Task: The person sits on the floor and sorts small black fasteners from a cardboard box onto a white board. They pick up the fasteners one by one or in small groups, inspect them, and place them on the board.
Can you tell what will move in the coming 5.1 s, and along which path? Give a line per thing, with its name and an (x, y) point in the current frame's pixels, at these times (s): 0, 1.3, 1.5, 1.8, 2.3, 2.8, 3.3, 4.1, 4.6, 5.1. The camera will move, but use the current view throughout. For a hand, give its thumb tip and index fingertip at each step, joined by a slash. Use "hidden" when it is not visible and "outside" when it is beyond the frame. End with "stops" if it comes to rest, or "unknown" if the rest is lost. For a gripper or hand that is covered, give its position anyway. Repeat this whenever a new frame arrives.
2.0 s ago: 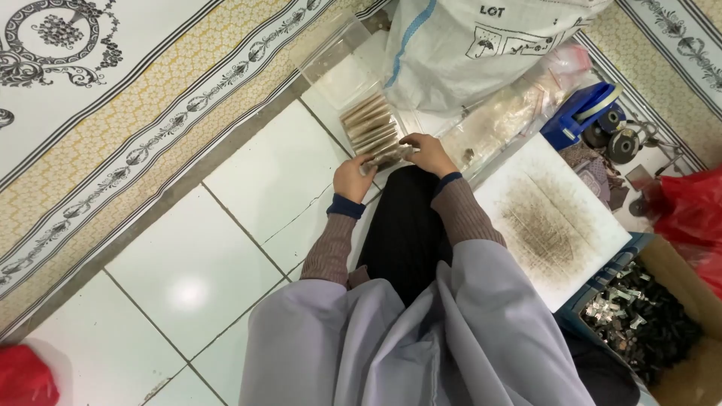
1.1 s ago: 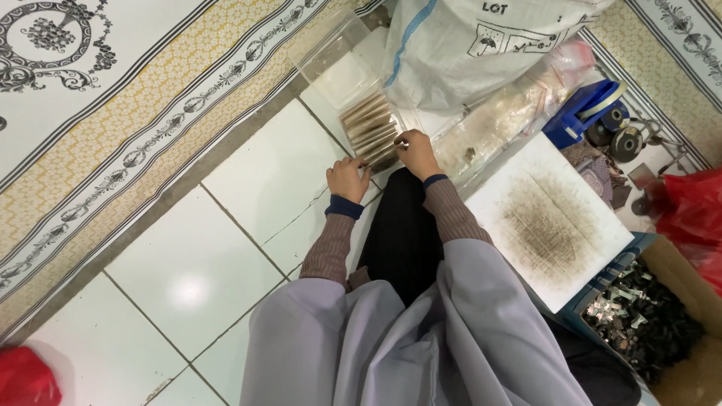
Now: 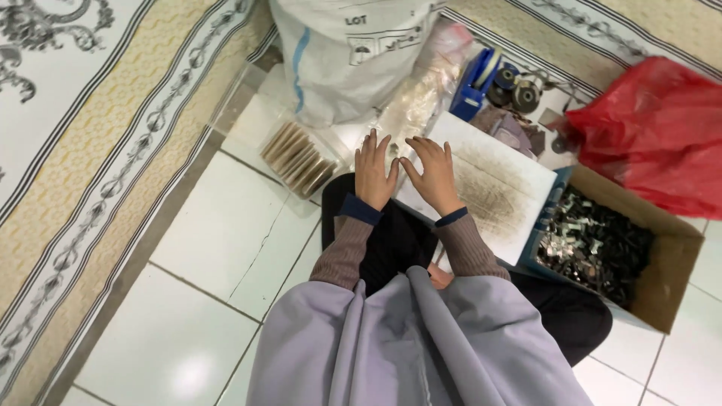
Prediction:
left hand: (396, 159)/(389, 135) (552, 246)/(559, 235) (555, 247)/(560, 236) (560, 246)/(565, 236) (551, 245)/(556, 235) (542, 241)/(542, 237) (563, 227)/(571, 220) (550, 252)/(552, 240) (557, 249)/(561, 241) (594, 250)/(591, 250)
right hand: (400, 158)/(406, 141) (613, 270)/(615, 271) (594, 259)/(597, 263) (579, 261)/(592, 260) (574, 266)/(580, 260) (577, 270)/(588, 269) (621, 276)/(618, 271) (565, 257)/(563, 250) (564, 256)/(562, 253) (597, 250)/(601, 250)

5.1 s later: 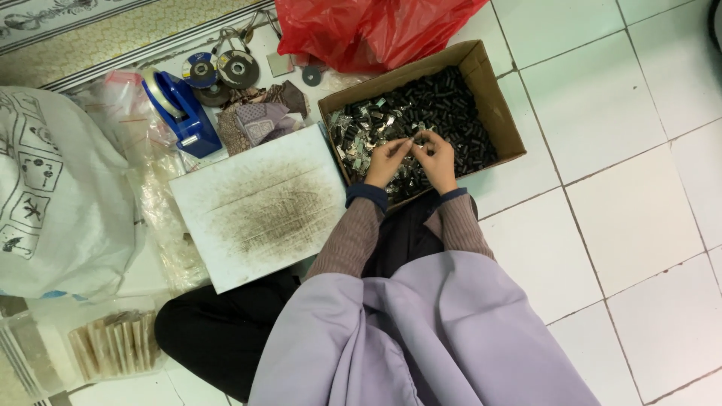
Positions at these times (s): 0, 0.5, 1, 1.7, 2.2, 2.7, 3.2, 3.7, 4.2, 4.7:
small black fastener: (404, 143) (293, 207) (281, 220) (283, 211) stops
small black fastener: (420, 141) (341, 200) (295, 214) (295, 206) stops
small black fastener: hidden hidden hidden hidden hidden hidden hidden (375, 134) (391, 185) (337, 208)
left hand: (411, 142)/(413, 139) (306, 206)/(298, 201) (292, 222)/(272, 208) (412, 137)/(419, 126) (404, 143)/(413, 127) (405, 132)/(405, 126) (377, 126)/(380, 121) (376, 131)/(378, 125) (411, 186)/(404, 177) (344, 208)/(336, 204)
right hand: (411, 143)/(415, 137) (341, 203)/(340, 188) (295, 220)/(284, 199) (445, 151)/(447, 143) (436, 155)/(438, 151) (430, 159)/(442, 153) (427, 159)/(435, 149) (440, 140)/(446, 139) (430, 151)/(429, 146) (427, 151)/(430, 140)

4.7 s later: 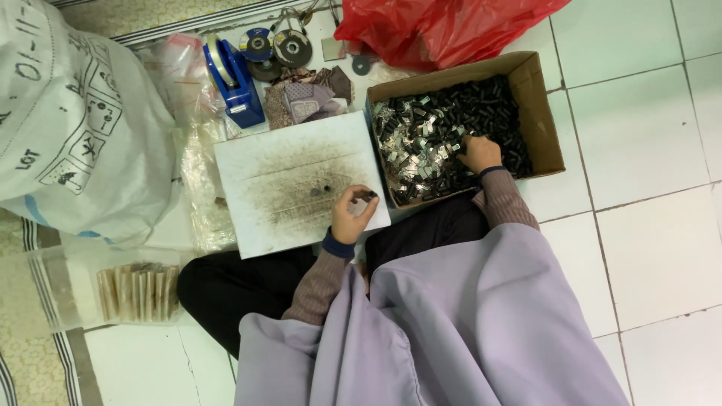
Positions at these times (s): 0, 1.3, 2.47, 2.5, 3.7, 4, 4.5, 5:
small black fastener: (370, 195) (393, 189) (311, 182) (319, 172) stops
small black fastener: hidden (486, 140) (339, 172) stops
left hand: (376, 197)/(369, 191) (401, 189)/(394, 182) (312, 187)/(309, 175) (311, 188)/(307, 175) (454, 160)/(460, 157) (461, 161)/(463, 149) (462, 144)/(461, 135) (452, 141)/(448, 135)
right hand: (461, 156)/(465, 146) (479, 143)/(485, 134) (355, 184)/(347, 165) (358, 184)/(352, 163) (476, 152)/(482, 152) (481, 151)/(482, 153) (483, 150)/(485, 153) (499, 129)/(504, 126)

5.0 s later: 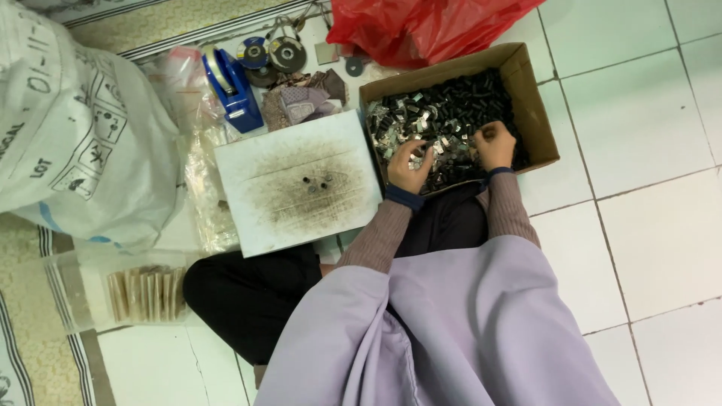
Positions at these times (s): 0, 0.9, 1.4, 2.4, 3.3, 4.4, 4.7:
small black fastener: (426, 147) (303, 189) stops
small black fastener: (489, 133) (326, 192) stops
small black fastener: hidden hidden hidden hidden (430, 141) (282, 189) (285, 183)
small black fastener: hidden hidden hidden hidden (467, 136) (329, 176) (327, 177)
left hand: (429, 147)/(424, 141) (313, 188)/(303, 183) (315, 197)/(298, 181) (452, 159)/(454, 145) (436, 141)/(431, 135) (294, 183)/(284, 179) (283, 197)/(271, 181)
right hand: (480, 132)/(485, 129) (324, 195)/(326, 189) (334, 193)/(337, 183) (471, 147)/(466, 141) (461, 141)/(464, 140) (334, 179)/(330, 173) (354, 166)/(354, 149)

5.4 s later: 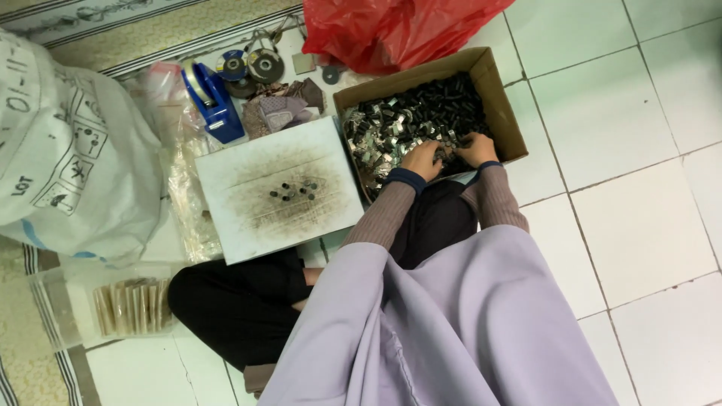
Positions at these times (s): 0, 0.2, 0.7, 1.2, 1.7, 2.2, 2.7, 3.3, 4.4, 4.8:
small black fastener: hidden hidden hidden (414, 150) (414, 151) (378, 179) (277, 207) (280, 196) (290, 185) (290, 185)
small black fastener: hidden hidden hidden hidden hidden (472, 128) (372, 134) (301, 190) (304, 197) (304, 197)
left hand: (441, 159)/(440, 143) (435, 158)/(434, 147) (426, 163)/(427, 158) (422, 150)/(418, 147) (422, 149)/(418, 147) (386, 178)/(383, 177) (284, 199)/(279, 196) (279, 199)/(270, 189) (435, 169)/(438, 155) (430, 164)/(434, 161)
right hand: (455, 146)/(463, 137) (448, 150)/(449, 146) (451, 147)/(449, 141) (457, 147)/(455, 152) (461, 140)/(462, 129) (468, 132)/(474, 125) (372, 139)/(372, 126) (299, 193)/(292, 174) (452, 152)/(455, 147) (448, 153)/(454, 150)

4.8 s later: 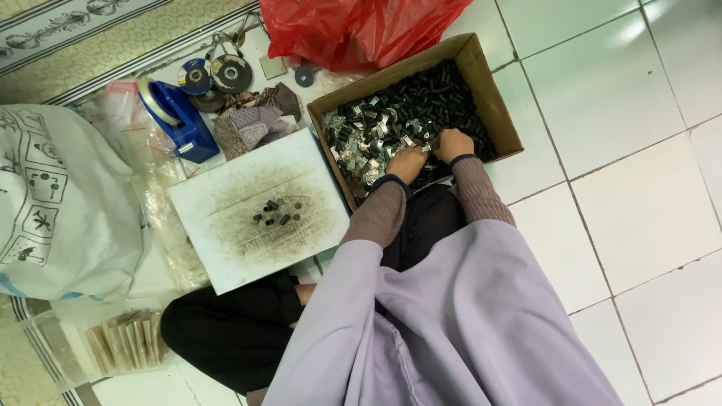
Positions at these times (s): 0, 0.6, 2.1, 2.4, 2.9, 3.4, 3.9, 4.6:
small black fastener: hidden hidden (339, 193) (285, 238) (287, 232) (282, 226) stops
small black fastener: hidden hidden (361, 191) (313, 220) (310, 222) (300, 224) stops
left hand: (420, 159)/(424, 155) (423, 160)/(425, 159) (348, 192)/(344, 184) (293, 233)/(287, 228) (297, 225)/(280, 221) (378, 203)/(368, 193) (422, 162)/(429, 153) (422, 153)/(424, 155)
right hand: (437, 149)/(443, 145) (434, 136)/(440, 124) (364, 193)/(369, 177) (314, 220)/(310, 213) (308, 227)/(301, 206) (433, 151)/(446, 132) (455, 138)/(455, 128) (462, 144)/(463, 145)

